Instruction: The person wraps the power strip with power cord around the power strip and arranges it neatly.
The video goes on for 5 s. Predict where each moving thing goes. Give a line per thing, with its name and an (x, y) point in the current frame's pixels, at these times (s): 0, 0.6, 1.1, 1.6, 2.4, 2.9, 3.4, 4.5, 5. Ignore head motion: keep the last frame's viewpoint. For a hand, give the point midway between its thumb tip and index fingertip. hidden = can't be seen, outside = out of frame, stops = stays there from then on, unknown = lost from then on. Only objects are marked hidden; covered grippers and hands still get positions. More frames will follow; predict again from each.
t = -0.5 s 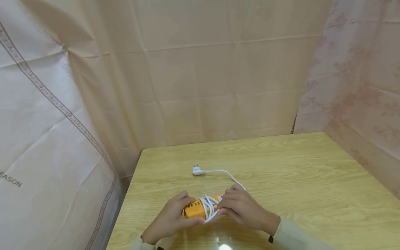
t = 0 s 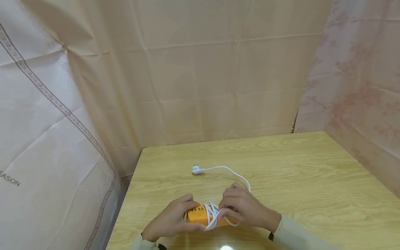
orange power strip with white cord: (214, 216) (220, 227) (227, 215) (219, 192) (204, 178) (200, 180) (201, 184) (211, 205) (218, 216)
left hand: (206, 219) (208, 224) (214, 214) (208, 196) (197, 186) (197, 187) (198, 190) (206, 209) (211, 219)
right hand: (219, 215) (222, 200) (217, 195) (222, 196) (221, 206) (221, 208) (220, 206) (223, 209) (223, 210)

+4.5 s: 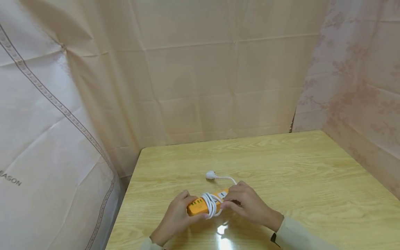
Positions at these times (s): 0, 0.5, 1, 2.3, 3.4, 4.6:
orange power strip with white cord: (210, 203) (217, 215) (221, 223) (225, 228) (207, 188) (197, 175)
left hand: (205, 208) (210, 218) (212, 223) (212, 223) (195, 197) (187, 185)
right hand: (222, 207) (222, 209) (223, 211) (222, 205) (220, 195) (221, 204)

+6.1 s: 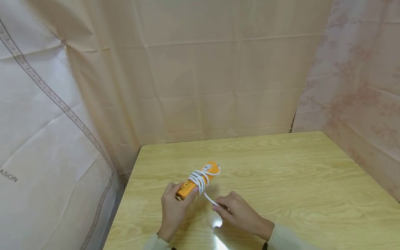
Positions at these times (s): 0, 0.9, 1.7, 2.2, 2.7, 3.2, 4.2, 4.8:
orange power strip with white cord: (198, 181) (197, 184) (201, 195) (211, 211) (218, 222) (217, 222) (216, 220) (214, 206)
left hand: (194, 187) (193, 190) (197, 198) (205, 210) (207, 219) (206, 217) (204, 214) (199, 203)
right hand: (215, 211) (214, 211) (216, 210) (218, 209) (220, 212) (219, 209) (219, 202) (218, 194)

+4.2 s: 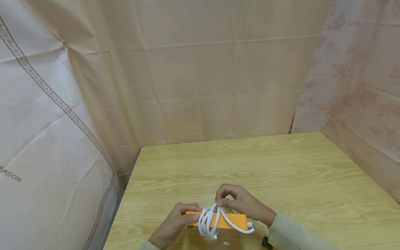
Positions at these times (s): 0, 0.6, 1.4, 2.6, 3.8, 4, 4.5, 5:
orange power strip with white cord: (216, 220) (214, 206) (212, 195) (214, 194) (219, 187) stops
left hand: (204, 214) (199, 203) (201, 193) (201, 194) (208, 198) (208, 198) (207, 195) (207, 192)
right hand: (218, 202) (218, 194) (218, 198) (220, 195) (224, 195) (224, 197) (225, 199) (226, 200)

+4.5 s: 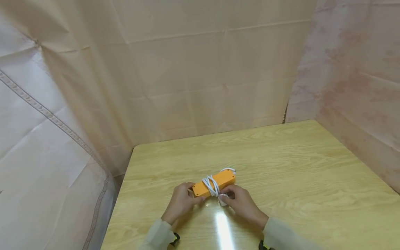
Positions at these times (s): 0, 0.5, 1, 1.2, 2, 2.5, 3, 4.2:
left hand: (202, 192) (201, 190) (200, 189) (200, 188) (203, 184) stops
right hand: (221, 195) (221, 196) (224, 194) (225, 192) (226, 195) (230, 191) (229, 181) unknown

